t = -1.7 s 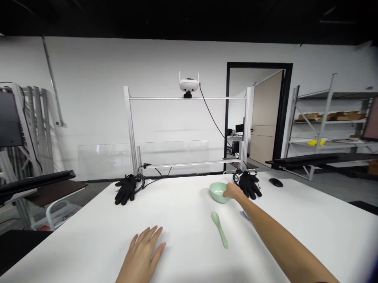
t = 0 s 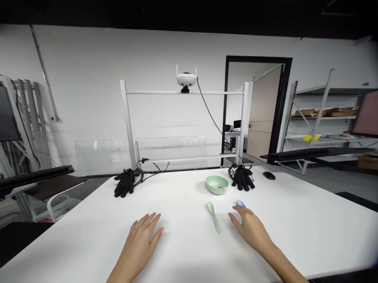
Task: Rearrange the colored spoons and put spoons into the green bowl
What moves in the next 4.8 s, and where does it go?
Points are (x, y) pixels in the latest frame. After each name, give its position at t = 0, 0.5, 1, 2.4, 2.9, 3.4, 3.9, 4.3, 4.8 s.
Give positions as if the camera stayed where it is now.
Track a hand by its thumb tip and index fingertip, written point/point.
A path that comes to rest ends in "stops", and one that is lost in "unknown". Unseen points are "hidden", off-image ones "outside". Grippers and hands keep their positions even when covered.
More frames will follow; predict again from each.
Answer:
pink plastic spoon: (221, 188) (221, 188) hidden (209, 210) (207, 217) stops
green plastic spoon: (214, 216) (214, 216) (214, 216) (214, 216) (214, 216) (214, 216) (215, 216) (231, 214) (231, 215)
right hand: (233, 214)/(233, 209) (230, 210)/(230, 208) (220, 183)/(224, 183) (211, 215)/(213, 217) (210, 222)/(210, 220) (213, 211)/(217, 214) (220, 216)/(219, 215) (233, 214)/(234, 213) (229, 210)/(235, 213)

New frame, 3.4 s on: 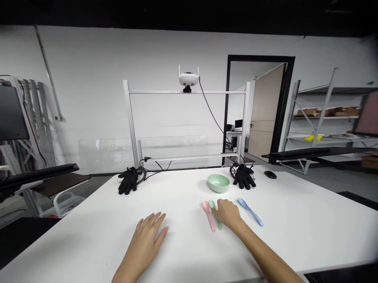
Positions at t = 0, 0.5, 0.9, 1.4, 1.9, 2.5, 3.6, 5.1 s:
pink plastic spoon: (209, 215) (209, 215) (209, 215) (209, 215) (209, 215) (209, 215) (210, 208) (221, 185)
green plastic spoon: (216, 214) (217, 213) (233, 211) stops
left hand: (166, 229)/(166, 216) (166, 229)/(166, 215) (166, 227)/(166, 214) (166, 226)/(166, 213) (163, 219)/(162, 208) (162, 219)/(162, 208) unknown
right hand: (215, 208)/(219, 211) (222, 213)/(221, 212) (235, 211)/(235, 211) (230, 207)/(236, 211) (231, 203)/(233, 195) (234, 205)/(235, 196) (214, 208)/(215, 211) (220, 181)/(225, 181)

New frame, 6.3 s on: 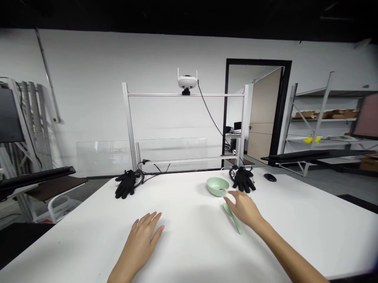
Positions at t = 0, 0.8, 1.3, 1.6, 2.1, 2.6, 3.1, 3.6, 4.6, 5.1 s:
pink plastic spoon: (222, 189) (221, 193) (221, 195) (219, 211) (217, 217) stops
green plastic spoon: (233, 217) (233, 217) (233, 217) (233, 217) (233, 217) (233, 217) (233, 217) (233, 217) (212, 214) (209, 218)
right hand: (227, 198)/(227, 194) (221, 189)/(226, 188) (224, 198)/(227, 203) (223, 213)/(224, 218) (221, 220)/(221, 223) (221, 214)/(226, 220) (232, 212)/(239, 215) (215, 211)/(223, 223) (215, 216)/(216, 216) (210, 221)/(211, 219)

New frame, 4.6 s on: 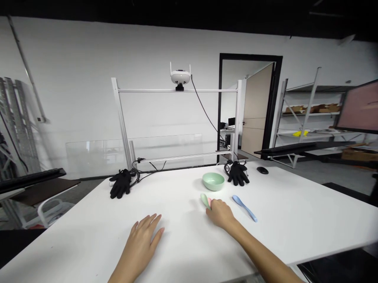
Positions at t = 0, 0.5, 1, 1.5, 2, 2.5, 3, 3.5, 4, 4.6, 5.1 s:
pink plastic spoon: (213, 208) (213, 208) (213, 211) (226, 207) (225, 210) (225, 210) (225, 210) (225, 206) (218, 179) (217, 183) (217, 183)
left hand: (161, 230)/(161, 217) (157, 230)/(158, 217) (158, 230)/(158, 217) (159, 228)/(160, 215) (159, 227)/(160, 214) (156, 223)/(156, 211) (158, 224)/(157, 212) (159, 225)/(159, 212) (157, 226)/(157, 213) stops
right hand: (211, 210)/(212, 210) (207, 215)/(207, 213) (217, 213)/(215, 213) (231, 210)/(229, 214) (223, 203)/(230, 216) (221, 205)/(222, 198) (224, 203)/(227, 205) (230, 208)/(229, 210) (216, 177)/(222, 178) (214, 184)/(219, 178) (217, 179)/(221, 179)

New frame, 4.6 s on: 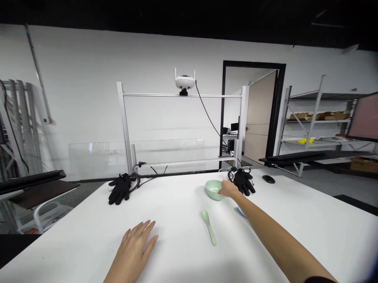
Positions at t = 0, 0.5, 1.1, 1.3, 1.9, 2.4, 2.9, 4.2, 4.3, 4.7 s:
pink plastic spoon: (220, 192) (221, 192) (222, 193) (222, 193) hidden hidden (226, 186) (259, 219) stops
right hand: (218, 193)/(222, 187) (220, 187)/(225, 188) (227, 213)/(227, 202) (227, 220)/(227, 209) (220, 187)/(224, 188) (220, 194)/(222, 192) (221, 186)/(229, 186) (254, 211)/(264, 224) (252, 214)/(259, 223) (254, 222)/(250, 214)

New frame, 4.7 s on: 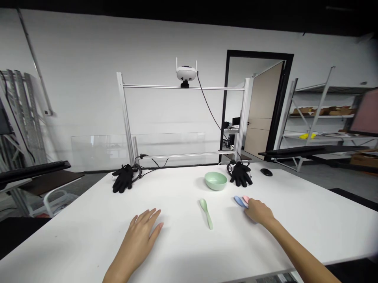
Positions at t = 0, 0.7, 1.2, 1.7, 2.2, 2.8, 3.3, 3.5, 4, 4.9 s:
pink plastic spoon: (251, 205) (251, 205) (251, 205) (251, 205) (251, 205) (251, 205) (255, 207) (249, 196) (220, 180) hidden
blue plastic spoon: (246, 208) (228, 209) stops
right hand: (250, 210)/(246, 204) (232, 211)/(233, 212) (227, 206)/(233, 212) (242, 203)/(245, 205) (231, 204)/(233, 189) (245, 201)/(247, 201) (258, 209)/(259, 211) (251, 198)/(252, 202) (216, 177)/(223, 180) (218, 179)/(222, 181)

